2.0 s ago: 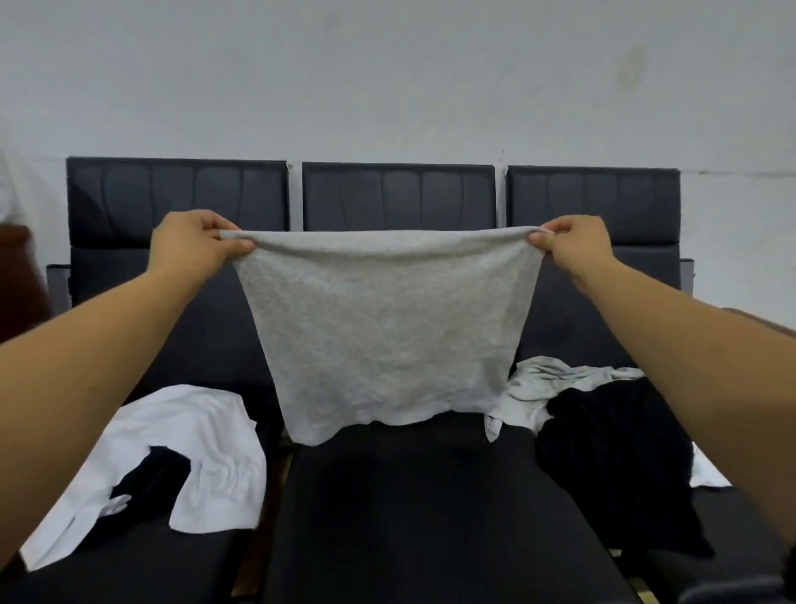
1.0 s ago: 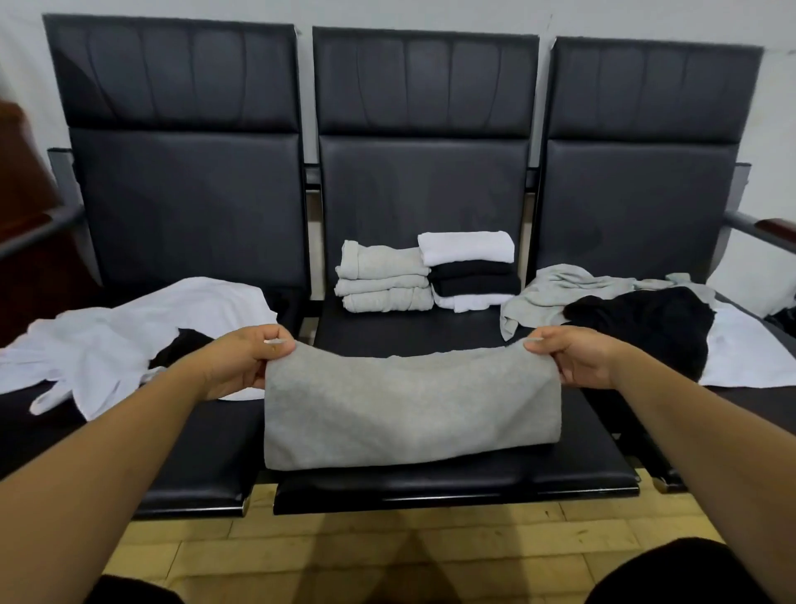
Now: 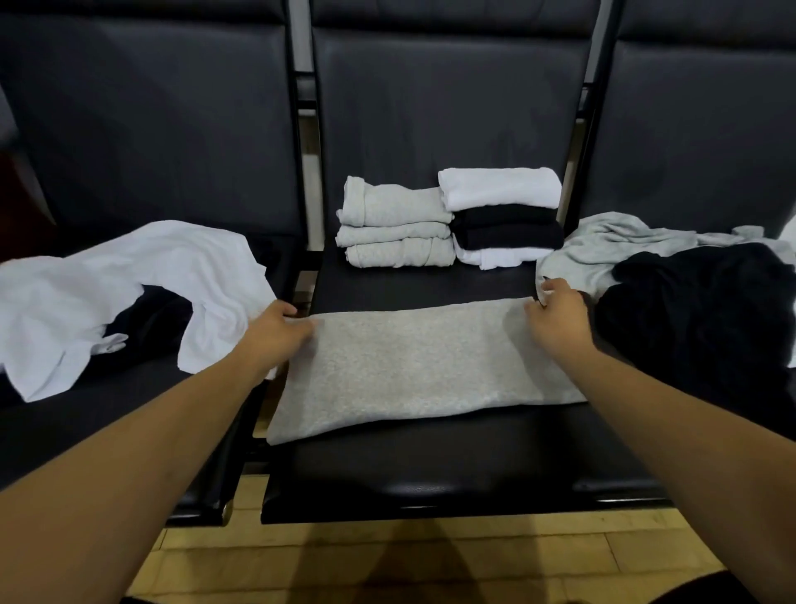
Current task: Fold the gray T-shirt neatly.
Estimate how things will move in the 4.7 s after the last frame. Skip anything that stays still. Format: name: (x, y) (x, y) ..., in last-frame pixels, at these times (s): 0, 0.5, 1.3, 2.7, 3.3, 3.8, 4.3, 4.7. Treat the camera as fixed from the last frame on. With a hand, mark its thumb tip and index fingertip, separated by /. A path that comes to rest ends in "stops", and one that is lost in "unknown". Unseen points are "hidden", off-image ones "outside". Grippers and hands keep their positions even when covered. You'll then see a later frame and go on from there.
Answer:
gray T-shirt: (420, 364) (414, 364) (372, 386) (438, 388) (413, 386) (407, 369) (380, 335) (367, 298)
left hand: (315, 313)/(297, 311) (333, 347)/(297, 346) (364, 311)/(359, 314) (401, 367)/(384, 374) (392, 330)/(390, 337) (390, 295)/(414, 324) (369, 287)/(381, 289) (339, 253)/(351, 264)
right hand: (532, 304)/(541, 290) (434, 375)/(434, 342) (382, 358)/(376, 349) (486, 320)/(487, 318) (412, 359)/(405, 364) (428, 333)/(399, 343) (405, 335)/(392, 340) (424, 298)/(405, 307)

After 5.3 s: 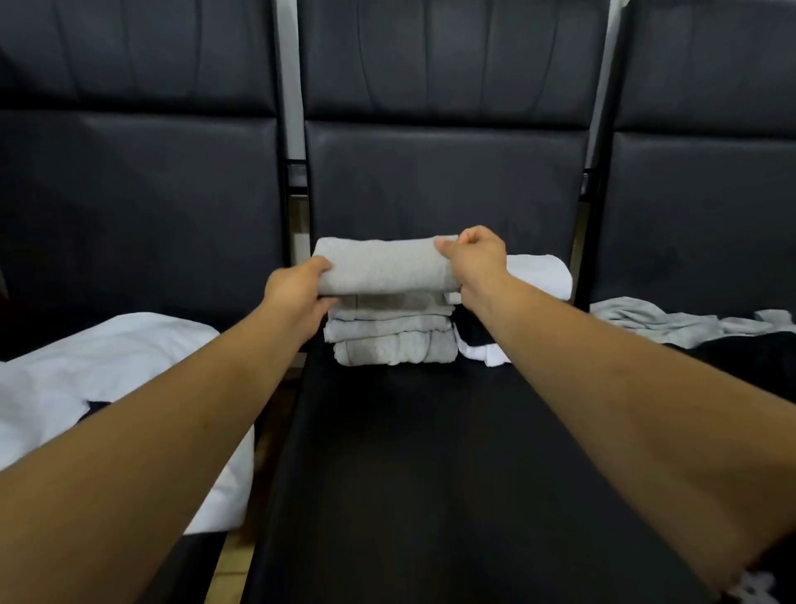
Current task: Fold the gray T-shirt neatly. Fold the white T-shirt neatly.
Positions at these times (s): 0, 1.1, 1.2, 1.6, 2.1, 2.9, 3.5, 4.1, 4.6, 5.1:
white T-shirt: (124, 367) (136, 393) (122, 399) (101, 324) (45, 272) outside outside outside outside outside
left hand: (332, 264)/(325, 263) (123, 457)/(121, 459) (113, 453)/(101, 472) outside/(104, 340) outside (348, 497)/(369, 492) (394, 589)/(418, 532) (255, 481)/(286, 448) (386, 567)/(385, 511) (369, 470)/(394, 426)
right hand: (440, 241)/(464, 245) (215, 451)/(236, 451) (214, 442)/(223, 450) (182, 271)/(137, 281) (250, 315)/(240, 354) (414, 568)/(403, 572) (398, 536)/(380, 525) (508, 441)/(492, 443) (407, 464)/(398, 466) (453, 428)/(472, 364)

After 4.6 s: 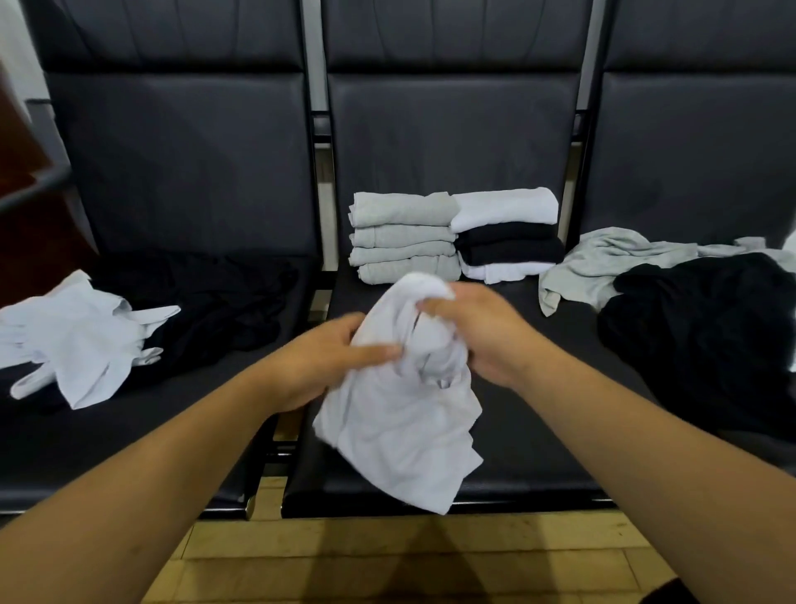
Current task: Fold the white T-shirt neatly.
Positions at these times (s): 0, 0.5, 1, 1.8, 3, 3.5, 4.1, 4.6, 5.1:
white T-shirt: (404, 399) (385, 368) (439, 353) (442, 382) (442, 382) (423, 349) (411, 119) (458, 238) (471, 259)
left hand: (403, 358)/(402, 342) (391, 290)/(407, 271) (350, 372)/(354, 365) (416, 334)/(414, 337) (440, 330)/(433, 322) (378, 229)/(369, 258) outside outside/(397, 33) (464, 78)/(487, 74)
right hand: (417, 303)/(411, 306) (450, 285)/(465, 249) (493, 276)/(486, 290) (411, 287)/(425, 320) (432, 296)/(437, 284) (471, 252)/(468, 255) outside (544, 68)/(518, 85) (489, 194)/(492, 179)

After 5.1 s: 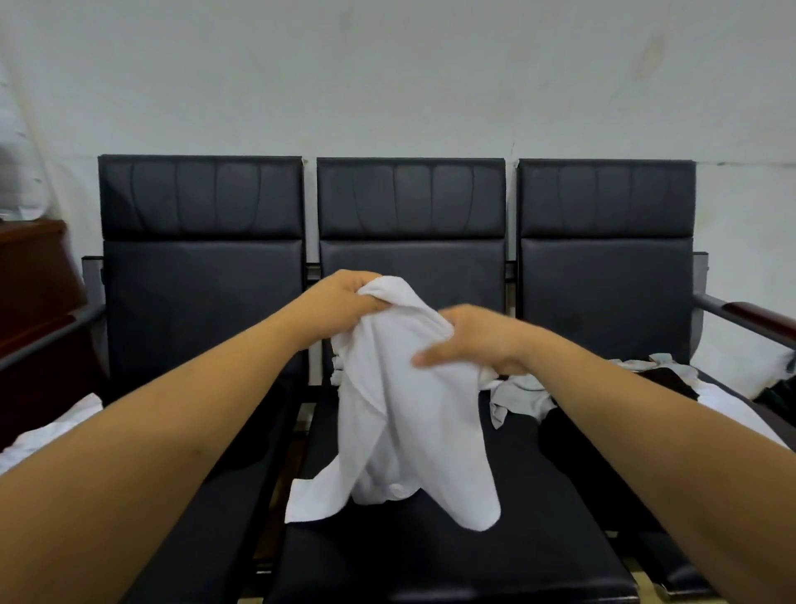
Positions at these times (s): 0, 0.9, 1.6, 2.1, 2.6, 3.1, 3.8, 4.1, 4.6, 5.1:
white T-shirt: (404, 405) (394, 381) (425, 236) (417, 490) (421, 526) (420, 528) (396, 487) (375, 458) (395, 408) (407, 333)
left hand: (394, 300)/(408, 297) (314, 313)/(327, 318) (300, 135)/(303, 132) (314, 491)/(320, 489) (337, 455)/(327, 448) (348, 442)/(335, 449) (312, 357)/(313, 356) (300, 314)/(302, 303) (286, 300)/(293, 285) (272, 255)/(271, 251)
right hand: (413, 363)/(418, 349) (497, 331)/(495, 332) (555, 138)/(563, 136) (527, 441)/(524, 436) (500, 440)/(527, 449) (487, 435)/(493, 440) (509, 368)/(502, 374) (511, 349)/(504, 353) (521, 302)/(524, 293) (552, 259)/(558, 262)

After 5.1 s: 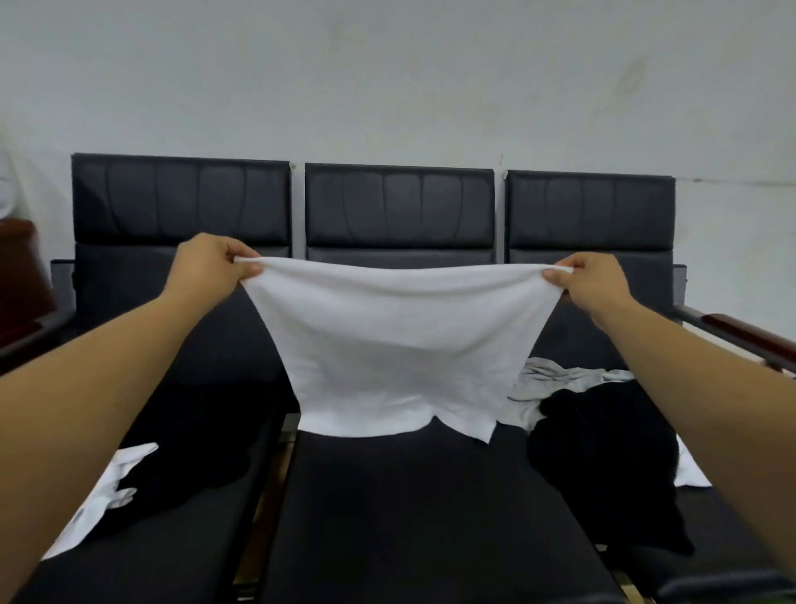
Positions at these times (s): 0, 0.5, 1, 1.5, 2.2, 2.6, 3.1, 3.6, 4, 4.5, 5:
white T-shirt: (398, 346) (399, 443) (411, 561) (401, 550) (377, 559) (367, 544) (368, 535) (401, 541) (412, 537) (419, 535) (419, 534)
left hand: (258, 264)/(257, 259) (262, 370)/(259, 377) (272, 476)/(274, 481) (264, 491)/(270, 492) (306, 529)/(277, 531) (297, 494)/(285, 482) (377, 449)/(366, 443) (365, 493)/(361, 502) (381, 514)/(374, 516) (403, 576)/(387, 505) (384, 494)/(349, 486)
right hand: (543, 272)/(550, 275) (526, 375)/(538, 380) (519, 464)/(523, 467) (497, 453)/(497, 457) (390, 534)/(404, 509) (382, 551)/(380, 512) (383, 458)/(355, 478) (412, 496)/(411, 478) (410, 507)/(416, 464) (444, 548)/(412, 508) (443, 493)/(462, 508)

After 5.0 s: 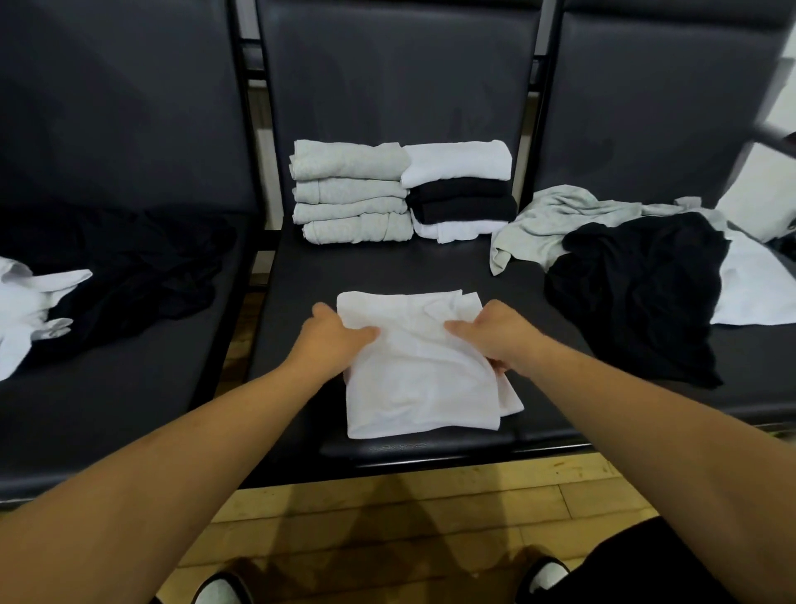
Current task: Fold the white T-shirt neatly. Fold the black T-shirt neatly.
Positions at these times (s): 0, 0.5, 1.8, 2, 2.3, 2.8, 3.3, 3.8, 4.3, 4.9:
white T-shirt: (420, 365) (416, 364) (386, 360) (364, 319) (342, 277) (359, 121) (346, 135) stops
black T-shirt: (143, 268) (143, 268) (143, 268) (143, 268) (143, 268) (143, 268) (143, 268) (143, 268) (126, 259) (79, 153)
left hand: (379, 325)/(337, 317) (357, 329)/(348, 324) (368, 293)/(377, 298) (337, 259)/(351, 265) (293, 224)/(315, 226) (302, 123)/(293, 130) (301, 132)/(307, 136) (86, 251)/(85, 253) (115, 272)/(91, 242) outside
right hand: (449, 325)/(470, 340) (467, 296)/(464, 303) (367, 302)/(364, 315) (364, 296)/(371, 308) (383, 291)/(369, 282) (415, 113)/(428, 96) (404, 127)/(402, 140) (186, 240)/(191, 230) (169, 229)/(163, 228) (194, 77)/(177, 70)

